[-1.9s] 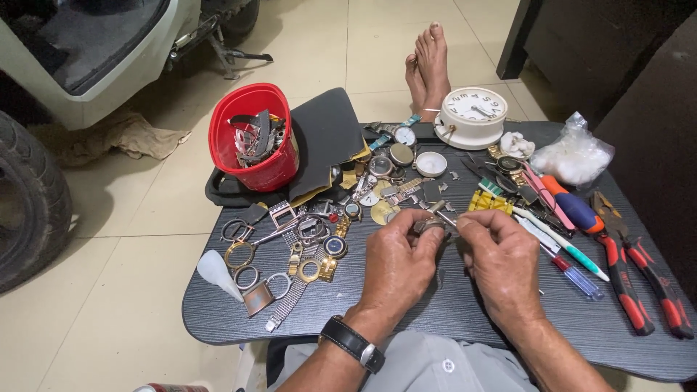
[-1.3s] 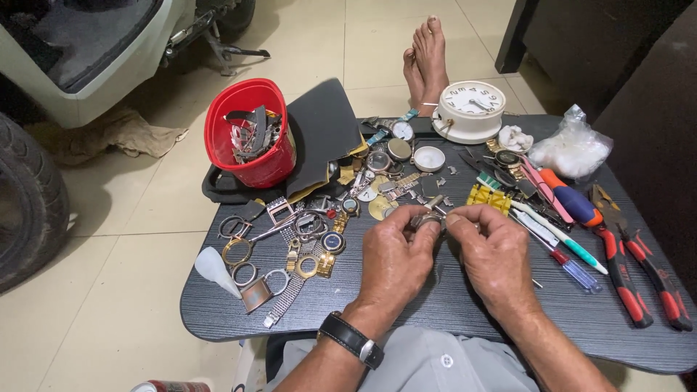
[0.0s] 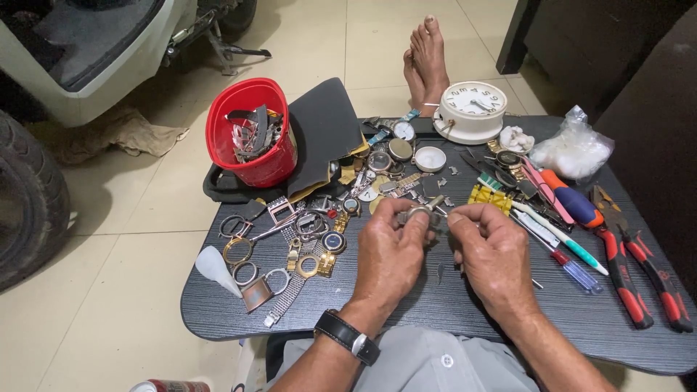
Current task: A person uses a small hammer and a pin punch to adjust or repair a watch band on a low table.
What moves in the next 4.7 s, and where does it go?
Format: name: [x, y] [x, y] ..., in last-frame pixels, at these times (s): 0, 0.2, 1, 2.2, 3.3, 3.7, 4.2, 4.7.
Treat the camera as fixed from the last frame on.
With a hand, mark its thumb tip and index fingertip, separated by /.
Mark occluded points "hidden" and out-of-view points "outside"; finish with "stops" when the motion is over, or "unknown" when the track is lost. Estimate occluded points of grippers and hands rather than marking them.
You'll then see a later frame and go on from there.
thin metal pin tool: [441, 212] [441, 212] [433, 218] stops
left hand: [419, 219]/[418, 208] [428, 225]/[430, 212] [413, 210]/[411, 201] [404, 206]/[410, 202] [412, 207]/[414, 205] stops
right hand: [455, 219]/[450, 218] [451, 219]/[446, 217] [446, 224]/[441, 222] [438, 229]/[434, 226] [437, 230]/[435, 231] [440, 229]/[437, 231] [437, 225]/[431, 227] [436, 224]/[430, 226]

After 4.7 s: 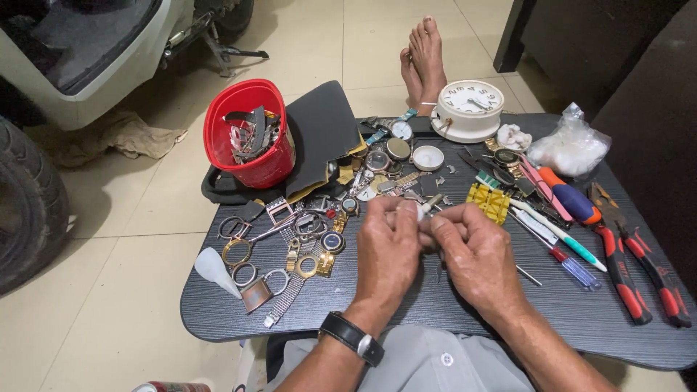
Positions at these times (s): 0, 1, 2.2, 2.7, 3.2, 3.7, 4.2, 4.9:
left hand: [407, 205]/[407, 203] [417, 199]/[427, 219] [408, 201]/[422, 215] [408, 198]/[414, 207] [405, 197]/[409, 201] [406, 199]/[408, 201] [408, 197]/[414, 203] [409, 201]/[418, 205]

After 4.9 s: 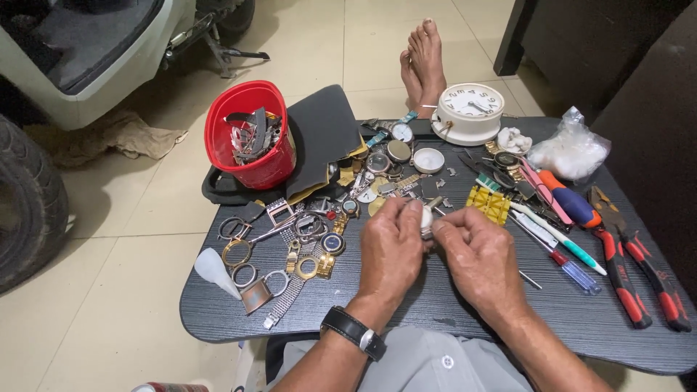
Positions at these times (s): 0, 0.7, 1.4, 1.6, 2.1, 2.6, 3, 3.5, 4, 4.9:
left hand: [411, 203]/[420, 207] [409, 203]/[405, 198] [415, 206]/[413, 202] [412, 206]/[412, 202] [422, 211]/[419, 204] [410, 205]/[407, 200] [409, 204]/[408, 201] [410, 204]/[409, 203] [422, 212]/[420, 203] [428, 219]/[426, 210]

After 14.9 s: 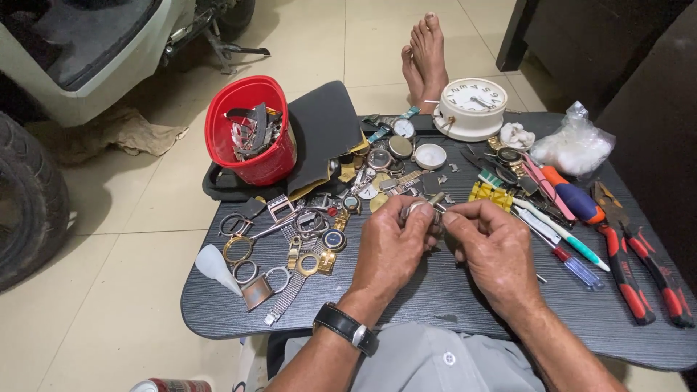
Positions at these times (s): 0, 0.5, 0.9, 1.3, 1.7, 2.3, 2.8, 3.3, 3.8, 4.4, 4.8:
left hand: [425, 209]/[428, 209] [432, 216]/[435, 209] [435, 226]/[439, 212] [436, 228]/[441, 213] [435, 229]/[438, 214] [438, 225]/[436, 215] [434, 224]/[431, 210] [435, 226]/[434, 212] [436, 228]/[432, 215] [432, 225]/[429, 210] [432, 224]/[426, 211]

